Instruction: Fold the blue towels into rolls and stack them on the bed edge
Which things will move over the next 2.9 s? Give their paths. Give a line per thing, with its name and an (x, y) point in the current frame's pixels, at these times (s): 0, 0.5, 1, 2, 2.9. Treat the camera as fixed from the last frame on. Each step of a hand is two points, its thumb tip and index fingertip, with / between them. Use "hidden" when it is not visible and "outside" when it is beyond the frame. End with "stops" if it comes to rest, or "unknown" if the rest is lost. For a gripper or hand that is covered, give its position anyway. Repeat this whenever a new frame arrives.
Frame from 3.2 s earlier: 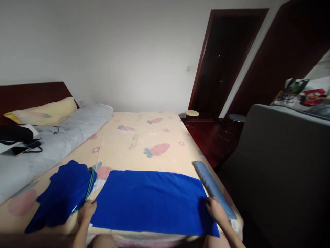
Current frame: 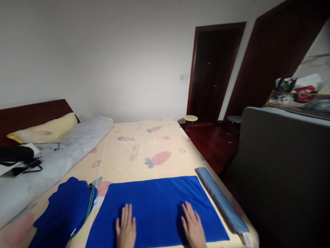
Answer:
left hand: (133, 221)/(132, 207) (140, 225)/(138, 211) (116, 234)/(114, 218) (133, 210)/(134, 198) (121, 190)/(110, 185)
right hand: (182, 218)/(181, 205) (181, 222)/(178, 207) (199, 221)/(199, 207) (173, 205)/(172, 194) (190, 186)/(194, 178)

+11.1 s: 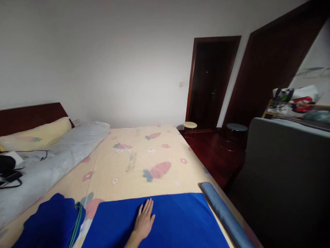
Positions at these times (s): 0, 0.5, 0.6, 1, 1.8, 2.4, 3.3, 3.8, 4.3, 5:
blue towel: (155, 225) (154, 220) (153, 219) (151, 222) (145, 219) (145, 211) (146, 203) (144, 203) (146, 200) (146, 164)
left hand: (152, 214)/(152, 201) (150, 199)/(153, 196) (150, 199)/(152, 197) (140, 176)/(138, 180) (91, 179)/(95, 170) (92, 180)/(95, 173) (96, 185)/(94, 180) (96, 183)/(96, 185) (100, 182)/(98, 183) (113, 160)/(114, 160)

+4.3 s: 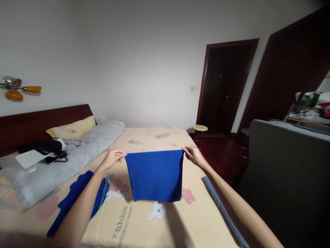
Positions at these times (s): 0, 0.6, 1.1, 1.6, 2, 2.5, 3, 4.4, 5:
blue towel: (156, 175) (156, 155) (159, 196) (159, 210) stops
left hand: (127, 154)/(125, 156) (133, 146)/(133, 147) (136, 220)/(130, 229) unknown
right hand: (182, 148)/(187, 155) (177, 142)/(176, 146) (184, 212)/(184, 221) (190, 239)/(189, 244) (164, 228)/(160, 214) outside/(177, 232) (166, 234)/(164, 218) (160, 200)/(156, 189) (169, 185)/(172, 179)

